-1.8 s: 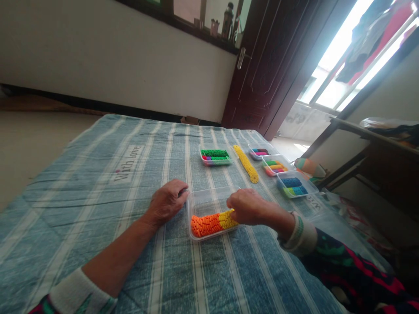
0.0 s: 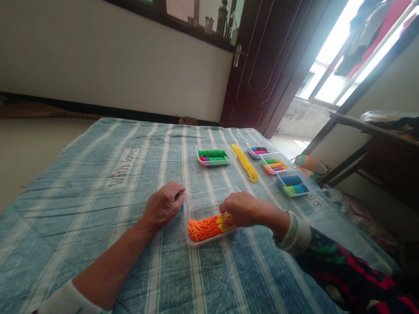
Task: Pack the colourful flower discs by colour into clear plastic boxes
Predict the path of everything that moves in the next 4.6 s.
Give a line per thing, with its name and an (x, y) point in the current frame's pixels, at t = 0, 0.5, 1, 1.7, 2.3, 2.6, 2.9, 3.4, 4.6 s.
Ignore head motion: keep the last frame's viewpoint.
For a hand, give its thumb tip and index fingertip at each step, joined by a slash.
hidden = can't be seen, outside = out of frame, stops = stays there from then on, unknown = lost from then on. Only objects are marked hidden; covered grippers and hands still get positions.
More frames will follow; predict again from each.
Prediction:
small stack of yellow flower discs: (227, 218) (236, 216) stops
small stack of yellow flower discs: hidden (254, 178) (252, 176) (253, 176) (255, 175) (258, 176) (262, 179) (263, 180) (200, 213)
right hand: (225, 227)/(223, 218) (255, 177)/(249, 168) (254, 180)/(248, 171) (256, 179)/(250, 172) (258, 179)/(255, 175) (261, 178)/(257, 175) (266, 182)/(261, 177) (265, 184)/(260, 178) (206, 208)/(200, 218)

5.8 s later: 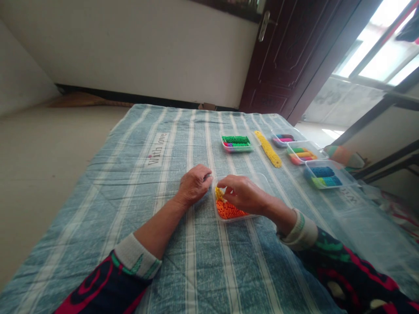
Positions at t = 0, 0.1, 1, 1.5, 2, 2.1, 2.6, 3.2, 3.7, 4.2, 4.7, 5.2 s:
left hand: (210, 177)/(211, 178) (210, 177)/(211, 178) (214, 176)/(215, 177) (218, 176)/(218, 172) (223, 184)/(221, 169) (223, 185)/(222, 169) (225, 189)/(227, 176) (224, 189)/(230, 180) (228, 188)/(230, 178) (226, 190)/(231, 178) (228, 191)/(231, 179) (229, 187)/(232, 178)
right hand: (227, 194)/(218, 192) (224, 197)/(218, 192) (223, 192)/(221, 193) (222, 193)/(221, 195) (263, 162)/(259, 160) (274, 159)/(270, 153) (266, 165)/(262, 162) (226, 196)/(229, 193) (231, 186)/(228, 191) (227, 188)/(221, 191) (225, 190)/(222, 192) (224, 191)/(219, 191)

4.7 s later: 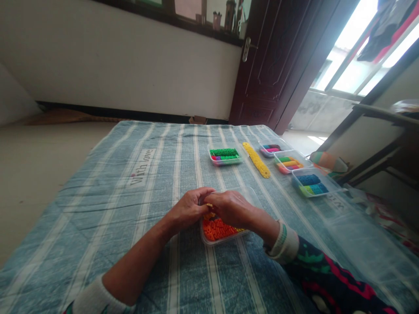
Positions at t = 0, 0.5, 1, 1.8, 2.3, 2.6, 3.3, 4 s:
small stack of yellow flower discs: hidden hidden (264, 171) (264, 171) (265, 171) (265, 172) (222, 211) (213, 213)
right hand: (214, 209)/(211, 211) (213, 210)/(208, 210) (261, 170)/(256, 165) (265, 175)/(261, 166) (266, 175)/(263, 167) (266, 175)/(262, 170) (228, 208)/(217, 214) (217, 209)/(208, 213)

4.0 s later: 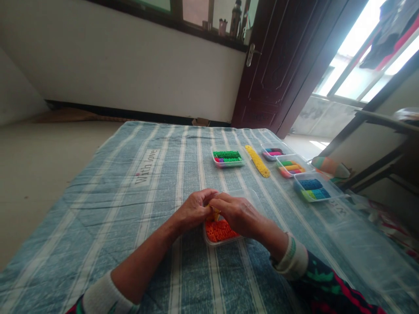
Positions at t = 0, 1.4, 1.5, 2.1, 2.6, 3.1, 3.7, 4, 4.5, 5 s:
small stack of yellow flower discs: hidden hidden hidden hidden (264, 171) (263, 168) (244, 193) (230, 205) (230, 206) (241, 199)
left hand: (221, 209)/(224, 201) (222, 207)/(222, 195) (222, 207)/(221, 195) (223, 207)/(223, 196) (221, 209)/(221, 194) (220, 209)/(220, 194) (220, 209)/(221, 195) (220, 210)/(221, 195) (218, 209)/(220, 194) (214, 207)/(221, 190)
right hand: (220, 210)/(210, 213) (221, 211)/(207, 205) (220, 212)/(208, 207) (219, 212)/(209, 210) (268, 171)/(263, 163) (265, 174)/(261, 165) (246, 199)/(247, 191) (234, 207)/(230, 204) (234, 206)/(229, 206) (245, 201)/(239, 202)

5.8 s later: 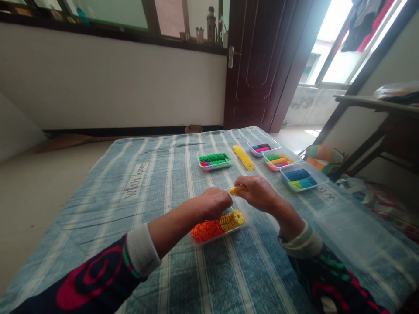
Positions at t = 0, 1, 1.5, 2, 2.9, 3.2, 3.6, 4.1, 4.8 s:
small stack of yellow flower discs: hidden hidden hidden hidden (207, 218) (205, 217) (197, 215) (200, 214) hidden
small stack of yellow flower discs: (236, 190) (236, 191) (235, 191) (234, 194) (215, 213) (212, 215) stops
left hand: (219, 210)/(226, 214) (218, 210)/(223, 216) (219, 212)/(222, 214) (212, 208)/(217, 214) (202, 218)/(202, 224) (201, 213)/(201, 221) (196, 214)/(200, 212) (198, 223)/(204, 212) (203, 216)/(206, 215)
right hand: (238, 191)/(236, 192) (238, 191)/(237, 191) (238, 192)/(236, 191) (236, 195)/(234, 195) (223, 209)/(212, 213) (219, 211)/(210, 214) stops

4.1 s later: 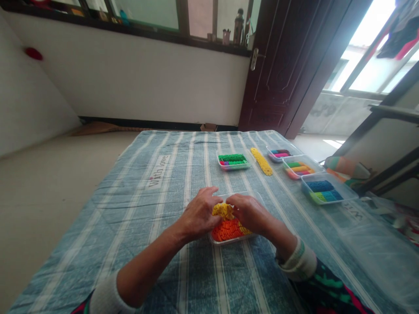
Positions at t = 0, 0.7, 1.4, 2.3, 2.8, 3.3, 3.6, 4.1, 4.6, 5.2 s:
small stack of yellow flower discs: hidden hidden hidden hidden (266, 167) (264, 167) (264, 166) (266, 167) (254, 195) (232, 211)
left hand: (216, 218)/(222, 208) (221, 212)/(224, 211) (229, 210)/(228, 211) (229, 211)/(229, 206) (227, 211)/(227, 209) (226, 212)/(225, 212) (225, 212)/(224, 212) (226, 211)/(224, 212) (228, 212)/(225, 212) (230, 212)/(226, 212)
right hand: (235, 211)/(229, 212) (235, 210)/(228, 209) (233, 207)/(232, 209) (232, 205)/(230, 208) (242, 194)/(240, 195) (268, 172)/(261, 161) (268, 171)/(262, 162) (267, 172)/(265, 164) (256, 196)/(254, 194) (240, 210)/(230, 212)

